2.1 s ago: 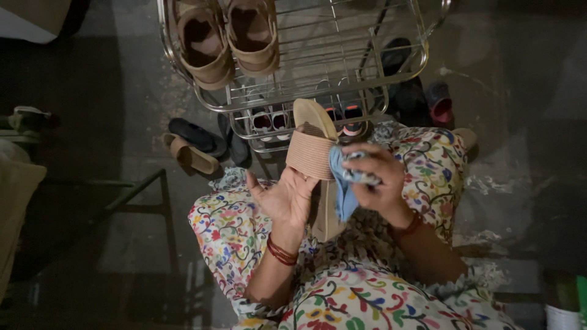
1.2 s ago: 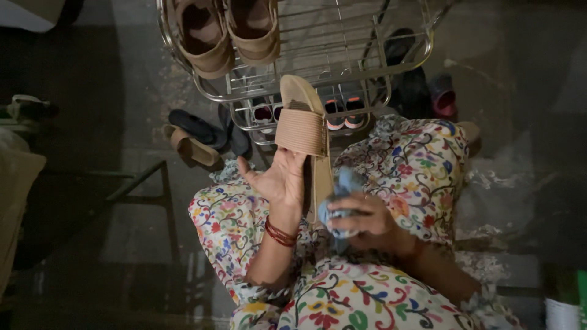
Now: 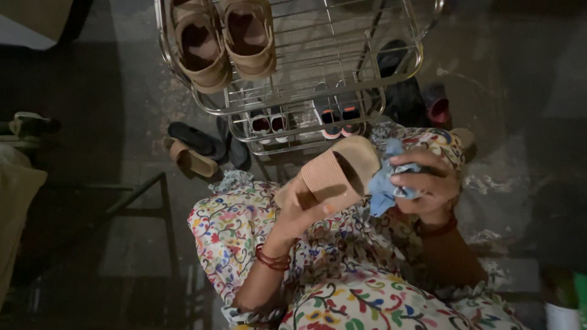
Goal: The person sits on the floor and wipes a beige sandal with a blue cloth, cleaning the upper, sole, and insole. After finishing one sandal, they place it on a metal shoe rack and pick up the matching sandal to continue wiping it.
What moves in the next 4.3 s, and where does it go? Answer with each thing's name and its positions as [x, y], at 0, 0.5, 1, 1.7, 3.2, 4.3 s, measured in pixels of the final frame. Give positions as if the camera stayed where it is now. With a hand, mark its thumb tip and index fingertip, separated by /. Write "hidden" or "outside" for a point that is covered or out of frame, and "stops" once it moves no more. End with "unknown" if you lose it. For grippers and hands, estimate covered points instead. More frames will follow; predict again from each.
beige slide sandal: [328, 179] [341, 199] [335, 206] [330, 212] [344, 159] [337, 176]
blue cloth: [389, 181] [366, 182] [361, 141] [374, 147] [326, 187] [394, 165]
left hand: [332, 204]/[330, 162] [352, 249]/[349, 220] [327, 269]/[327, 237] [307, 269]/[315, 239] [328, 189]/[324, 163] [330, 192]/[323, 176]
right hand: [394, 187]/[396, 175] [370, 185]/[367, 177] [366, 142]/[357, 131] [380, 137]/[369, 124] [333, 198]/[332, 183] [386, 154]/[391, 135]

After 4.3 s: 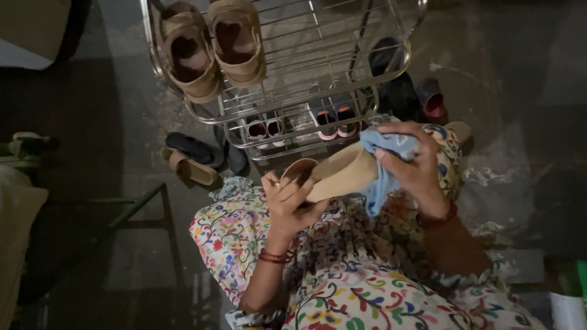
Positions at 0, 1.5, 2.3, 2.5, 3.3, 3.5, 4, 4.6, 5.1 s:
beige slide sandal: [330, 179] [321, 171] [334, 175] [335, 171] [326, 183] [325, 183] [313, 184] [335, 181] [317, 188]
blue cloth: [385, 165] [355, 189] [346, 210] [328, 228] [368, 183] [357, 197] [419, 164] [306, 229] [402, 179]
left hand: [324, 195]/[316, 180] [329, 202]/[298, 189] [337, 205]/[313, 191] [334, 203]/[320, 191] [326, 208]/[283, 197] [328, 208]/[282, 194] [289, 215]/[249, 183] [305, 208]/[285, 191] [297, 218]/[258, 193]
right hand: [376, 155]/[380, 135] [333, 199]/[338, 179] [338, 212]/[343, 190] [321, 241]/[323, 222] [366, 183]/[376, 166] [357, 200]/[365, 180] [422, 150]/[431, 134] [309, 234]/[308, 223] [401, 167]/[411, 150]

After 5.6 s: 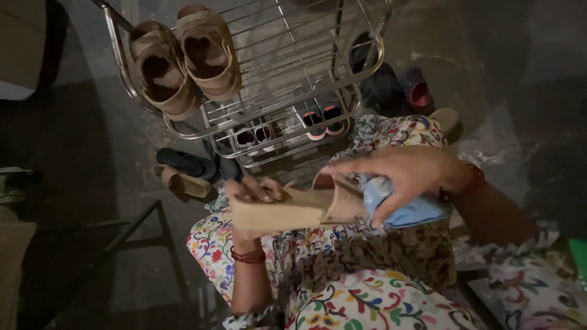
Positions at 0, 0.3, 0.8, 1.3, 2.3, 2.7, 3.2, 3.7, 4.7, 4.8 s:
beige slide sandal: [307, 207] [301, 195] [294, 177] [285, 161] [304, 183] [302, 188] [297, 194] [298, 196] [290, 209] [293, 209]
blue cloth: [404, 206] [380, 204] [359, 194] [351, 178] [332, 213] [355, 194] [328, 221] [336, 205] [339, 196] [335, 198]
left hand: [278, 236]/[252, 198] [280, 219]/[253, 173] [332, 213]/[312, 197] [288, 186]/[283, 184] [307, 212]/[303, 208] [301, 220]/[297, 216] [294, 193]/[292, 188] [298, 194]/[297, 186] [277, 225]/[280, 200] [273, 231]/[278, 206]
right hand: [376, 224]/[328, 177] [351, 215]/[341, 195] [337, 210]/[331, 190] [355, 160]/[373, 131] [324, 212]/[334, 206] [354, 191]/[358, 177] [318, 232]/[313, 230] [316, 232]/[314, 214] [340, 195]/[330, 179] [333, 205]/[324, 187]

